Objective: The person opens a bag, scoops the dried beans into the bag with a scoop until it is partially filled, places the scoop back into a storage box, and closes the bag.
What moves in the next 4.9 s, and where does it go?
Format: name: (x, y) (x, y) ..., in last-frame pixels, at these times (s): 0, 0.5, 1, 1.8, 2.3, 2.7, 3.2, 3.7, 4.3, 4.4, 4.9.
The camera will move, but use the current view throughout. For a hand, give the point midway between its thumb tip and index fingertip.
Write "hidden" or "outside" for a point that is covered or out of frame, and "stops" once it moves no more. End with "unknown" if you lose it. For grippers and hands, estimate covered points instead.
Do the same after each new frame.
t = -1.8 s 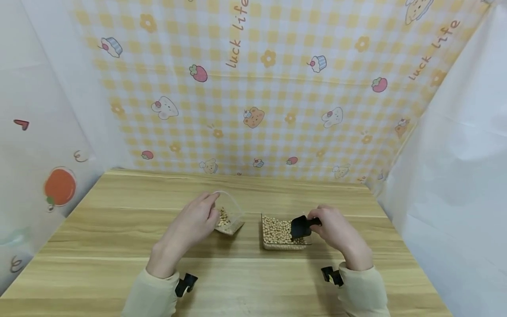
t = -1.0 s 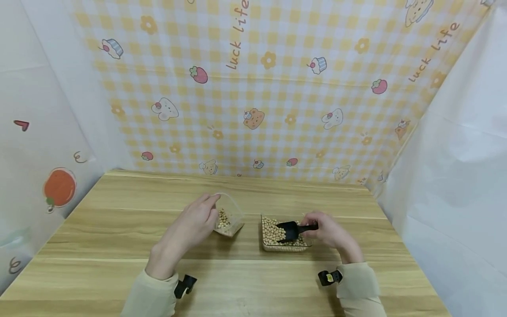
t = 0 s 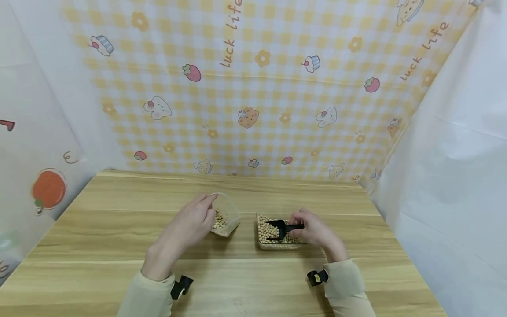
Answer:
black plastic scoop: (283, 229) (284, 229) (285, 227) (289, 221) (289, 215) (281, 210) (248, 209) (241, 207) (236, 207) (237, 207) (279, 203)
right hand: (287, 234) (288, 232) (291, 231) (299, 227) (300, 221) (292, 217) (258, 215) (250, 213) (244, 211) (245, 211) (287, 209)

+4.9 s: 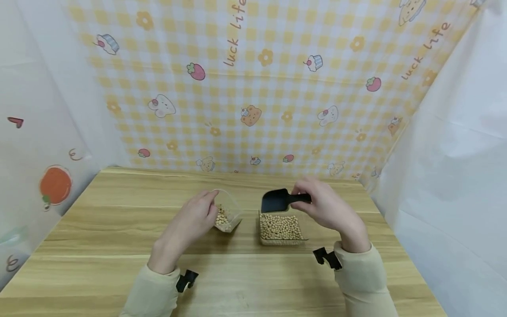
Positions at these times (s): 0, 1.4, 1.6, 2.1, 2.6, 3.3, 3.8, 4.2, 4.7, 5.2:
black plastic scoop: (281, 200) (295, 221) (293, 223) (288, 223) (288, 223) (292, 215) (274, 203) (246, 206) (239, 202) (234, 204)
right hand: (290, 206) (303, 226) (300, 229) (294, 229) (295, 227) (302, 221) (285, 210) (257, 210) (248, 208) (240, 207)

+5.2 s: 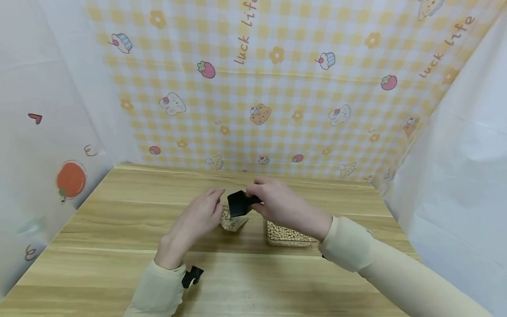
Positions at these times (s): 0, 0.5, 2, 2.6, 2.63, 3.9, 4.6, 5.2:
black plastic scoop: (242, 203) (259, 195) (297, 225) (297, 226) (296, 226) (301, 222) stops
left hand: (219, 196) (219, 196) (219, 197) (220, 197) (220, 197) (218, 196) (219, 216) (207, 217)
right hand: (247, 207) (268, 200) (305, 226) (304, 222) (303, 221) (233, 219) (249, 208) (249, 207)

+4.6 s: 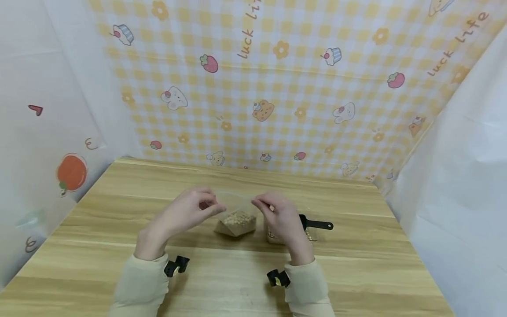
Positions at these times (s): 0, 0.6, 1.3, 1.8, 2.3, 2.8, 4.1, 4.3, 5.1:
clear zip bag of beans: (236, 216) (231, 220) (230, 226) (236, 217) (238, 214) (239, 215) (235, 221) stops
left hand: (219, 213) (208, 214) (213, 212) (215, 196) (216, 198) (219, 197) (221, 199) stops
right hand: (250, 205) (250, 205) (247, 209) (255, 207) (258, 204) (259, 202) (228, 200) (221, 200) (228, 205)

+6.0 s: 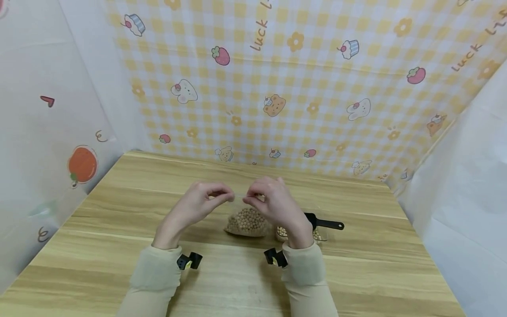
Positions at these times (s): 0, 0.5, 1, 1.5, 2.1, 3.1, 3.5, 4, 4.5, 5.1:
right hand: (242, 204) (248, 205) (255, 205) (249, 206) (259, 205) (270, 203) (274, 204) (272, 204) (273, 201) (272, 200)

